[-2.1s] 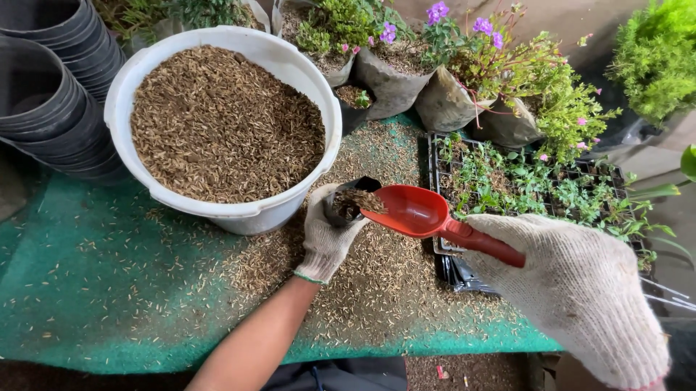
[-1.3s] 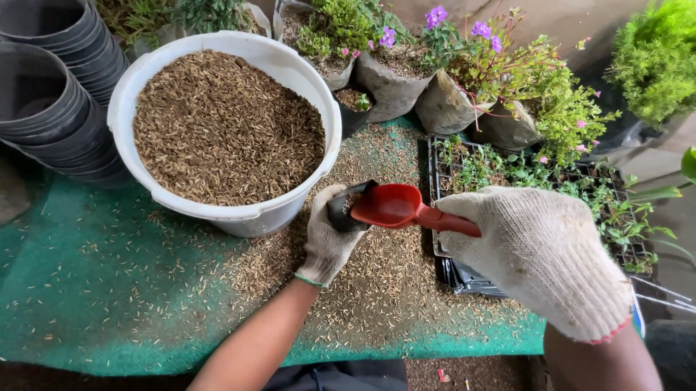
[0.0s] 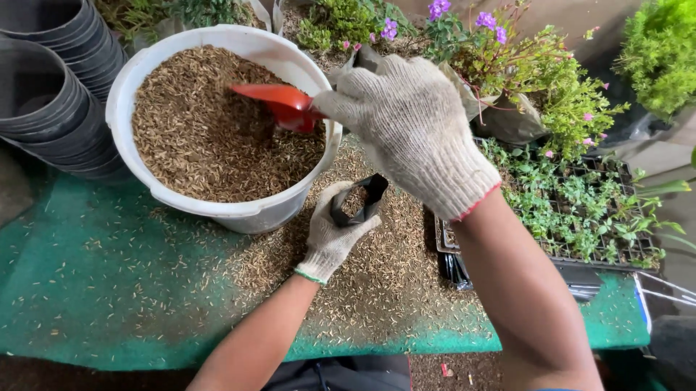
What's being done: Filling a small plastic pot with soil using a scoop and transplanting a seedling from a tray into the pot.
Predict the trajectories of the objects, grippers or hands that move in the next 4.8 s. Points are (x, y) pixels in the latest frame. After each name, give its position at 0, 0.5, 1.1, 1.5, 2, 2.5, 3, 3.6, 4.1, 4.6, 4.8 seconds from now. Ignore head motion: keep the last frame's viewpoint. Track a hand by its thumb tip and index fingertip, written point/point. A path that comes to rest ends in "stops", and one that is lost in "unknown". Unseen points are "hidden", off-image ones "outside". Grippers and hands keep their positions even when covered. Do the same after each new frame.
red plastic scoop: (296, 109) (294, 129) (297, 117) (345, 122) (440, 171) (432, 224) (434, 216) (434, 218) (412, 207) (443, 218) (472, 180)
left hand: (378, 220)/(352, 187) (378, 221)/(352, 186) (379, 221)/(348, 183) (345, 190)/(352, 188) (359, 206)/(343, 188) (371, 213)/(350, 186) (333, 195)/(337, 187) (335, 195)/(338, 195) (341, 194)/(345, 193) (341, 192)/(348, 184) (385, 230)/(356, 190)
right hand: (351, 113)/(316, 98) (352, 157)/(324, 146) (340, 163)/(321, 129) (382, 172)/(384, 143) (473, 230)/(473, 188) (470, 273)/(463, 237) (471, 263)/(469, 232) (470, 260)/(465, 233) (455, 247)/(441, 213) (495, 256)/(476, 227) (506, 241)/(504, 219)

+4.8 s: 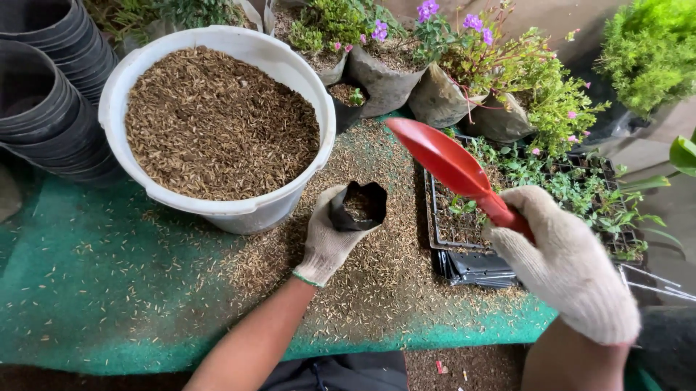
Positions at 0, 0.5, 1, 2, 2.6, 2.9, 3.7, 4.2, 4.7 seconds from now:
red plastic scoop: (463, 177) (415, 162) (416, 162) (373, 202) (379, 233) (383, 227) (395, 222) (389, 225) (386, 224)
small black plastic pot: (358, 206) (375, 225) (363, 213) (362, 228) (355, 225) (356, 217) (365, 214) (362, 223) (359, 216)
left hand: (378, 228)/(350, 189) (393, 248)/(374, 205) (379, 225)/(357, 189) (372, 197)/(375, 204) (355, 262)/(356, 196) (358, 234)/(353, 198) (374, 240)/(363, 195) (369, 251)/(358, 190) (365, 245)/(352, 185)
right hand: (497, 236)/(495, 214) (404, 211)/(405, 216) (385, 210)/(388, 218) (373, 232)/(372, 227) (386, 270)/(396, 256) (391, 268)/(400, 250) (397, 262)/(408, 248) (390, 264)/(404, 249) (391, 264)/(403, 250)

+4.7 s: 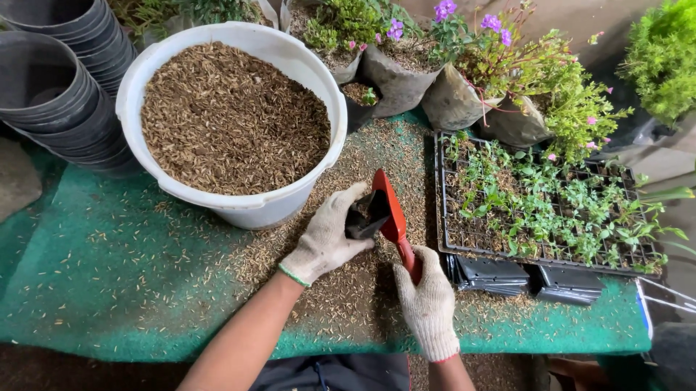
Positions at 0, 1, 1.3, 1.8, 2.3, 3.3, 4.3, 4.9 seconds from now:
red plastic scoop: (395, 225) (393, 228) (410, 226) (410, 214) (430, 202) (292, 96) (293, 131) (336, 126)
small black plastic pot: (368, 216) (355, 222) (360, 224) (366, 224) (365, 226) (365, 221) (367, 221) (364, 215)
left hand: (372, 245)/(361, 184) (360, 255)/(367, 196) (367, 262)/(362, 202) (370, 253)/(368, 201) (374, 249)/(373, 207) (367, 248)/(367, 197) (366, 246)/(362, 191) (365, 242)/(355, 186)
right hand: (398, 266)/(410, 252) (397, 263)/(394, 273) (404, 263)/(404, 257) (397, 243)/(401, 257) (422, 252)/(430, 238) (308, 99)/(317, 89) (306, 142)/(315, 147) (373, 172)/(375, 149)

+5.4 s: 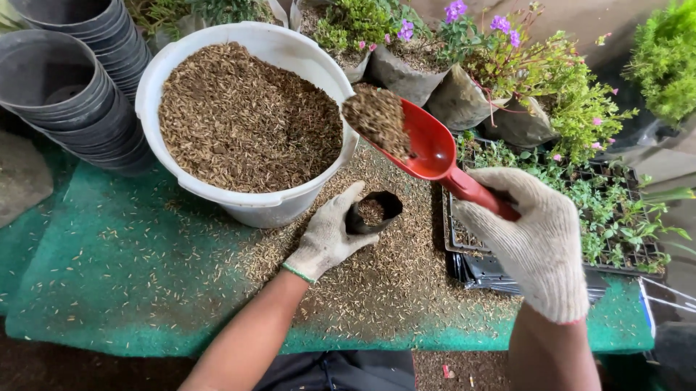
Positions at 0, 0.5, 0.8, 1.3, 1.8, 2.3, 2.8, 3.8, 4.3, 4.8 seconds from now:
red plastic scoop: (433, 156) (450, 242) (442, 238) (451, 235) (412, 226) (416, 226) (446, 211) (395, 223) stops
left hand: (378, 239)/(363, 182) (373, 243)/(362, 186) (375, 244)/(361, 184) (374, 243)/(361, 184) (377, 243)/(363, 187) (377, 243)/(365, 189) (372, 251)/(364, 189) (376, 246)/(363, 193) (369, 253)/(367, 194) (372, 249)/(367, 199)
right hand: (457, 211)/(464, 178) (471, 285)/(476, 259) (471, 276)/(471, 253) (490, 273)/(489, 257) (442, 257)/(438, 243) (450, 258)/(439, 242) (452, 256)/(464, 250) (401, 255)/(414, 244) stops

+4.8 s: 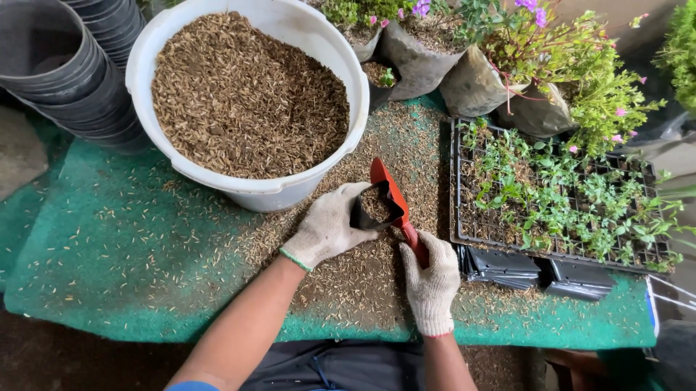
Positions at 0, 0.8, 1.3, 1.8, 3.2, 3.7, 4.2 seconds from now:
red plastic scoop: (400, 212) (438, 199) (340, 66) (322, 111) (358, 104) (470, 185) (450, 233)
right hand: (405, 246)/(418, 233) (423, 238)/(456, 228) (390, 81)/(394, 78) (364, 130)/(374, 121) (397, 157)/(399, 127) (484, 238)/(496, 205) (470, 280)/(480, 253)

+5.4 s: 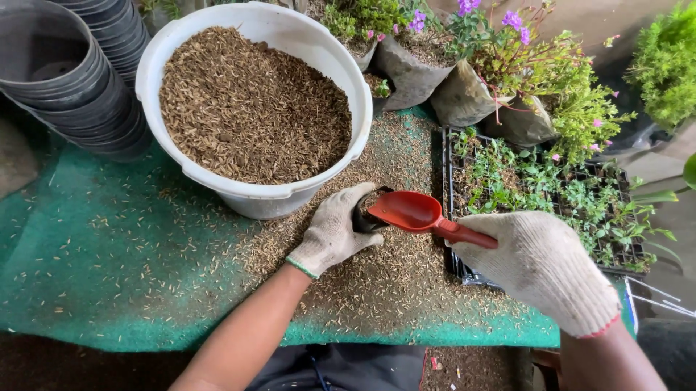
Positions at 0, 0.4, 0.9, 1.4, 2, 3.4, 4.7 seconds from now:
red plastic scoop: (428, 217) (428, 214) (427, 226) (435, 220) (421, 212) (457, 159) (313, 118)
left hand: (383, 242)/(372, 184) (380, 239)/(373, 186) (380, 241)/(373, 187) (366, 251)/(372, 191) (375, 248)/(378, 202) (378, 242)/(371, 190) (383, 249)/(374, 183)
right hand: (459, 249)/(448, 225) (459, 243)/(448, 221) (466, 250)/(451, 236) (445, 264)/(451, 247) (433, 257)/(436, 240) (488, 229)/(498, 199) (346, 247)/(383, 213)

